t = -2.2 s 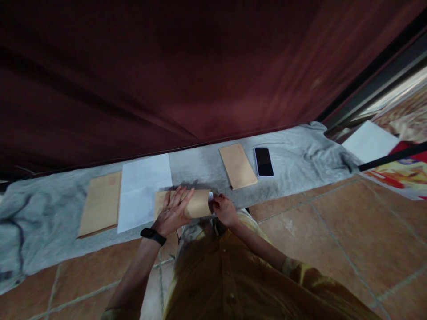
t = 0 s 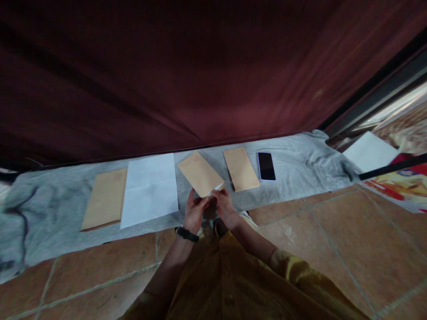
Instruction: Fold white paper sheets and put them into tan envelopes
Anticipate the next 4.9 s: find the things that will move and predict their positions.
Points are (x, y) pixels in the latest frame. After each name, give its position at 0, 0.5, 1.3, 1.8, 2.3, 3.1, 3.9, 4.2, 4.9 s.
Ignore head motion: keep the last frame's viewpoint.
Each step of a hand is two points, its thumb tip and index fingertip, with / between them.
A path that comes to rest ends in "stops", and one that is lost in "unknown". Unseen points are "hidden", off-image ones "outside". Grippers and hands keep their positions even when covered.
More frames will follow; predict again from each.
folded white paper sheet: (218, 188) (210, 193) hidden hidden hidden hidden hidden hidden hidden
left hand: (209, 198)/(197, 188) (202, 196)/(193, 182) (200, 199)/(193, 181) (200, 197)/(197, 183) (202, 198)/(205, 189) (201, 202)/(208, 194) (201, 198)/(205, 192) (201, 195)/(202, 193) (199, 194)/(202, 191)

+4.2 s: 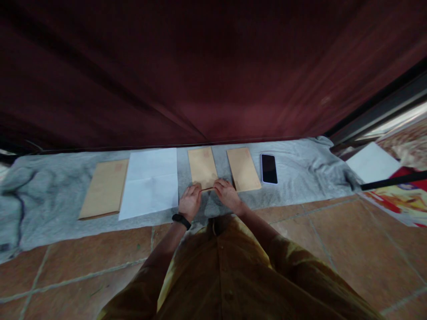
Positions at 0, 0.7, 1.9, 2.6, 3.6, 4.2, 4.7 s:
left hand: (201, 193)/(202, 190) (199, 192)/(202, 188) (205, 203)/(208, 190) stops
right hand: (214, 189)/(212, 189) (214, 188)/(213, 188) (207, 203)/(204, 191) (215, 199)/(213, 189) stops

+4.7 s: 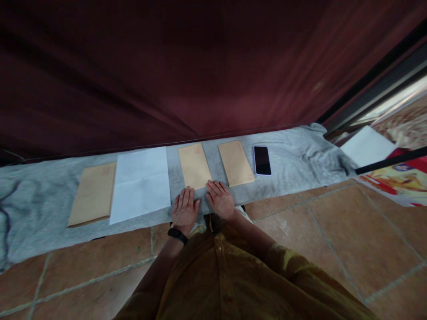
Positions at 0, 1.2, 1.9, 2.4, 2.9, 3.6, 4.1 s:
tan envelope: (195, 167) (195, 166) (196, 169) (196, 168) (198, 172) (188, 160) (189, 168)
left hand: (198, 201)/(194, 188) (198, 199)/(192, 189) (202, 191)/(197, 188) (202, 191)/(199, 190) (196, 192)/(197, 192) (193, 179)/(199, 181) (203, 186)/(200, 181)

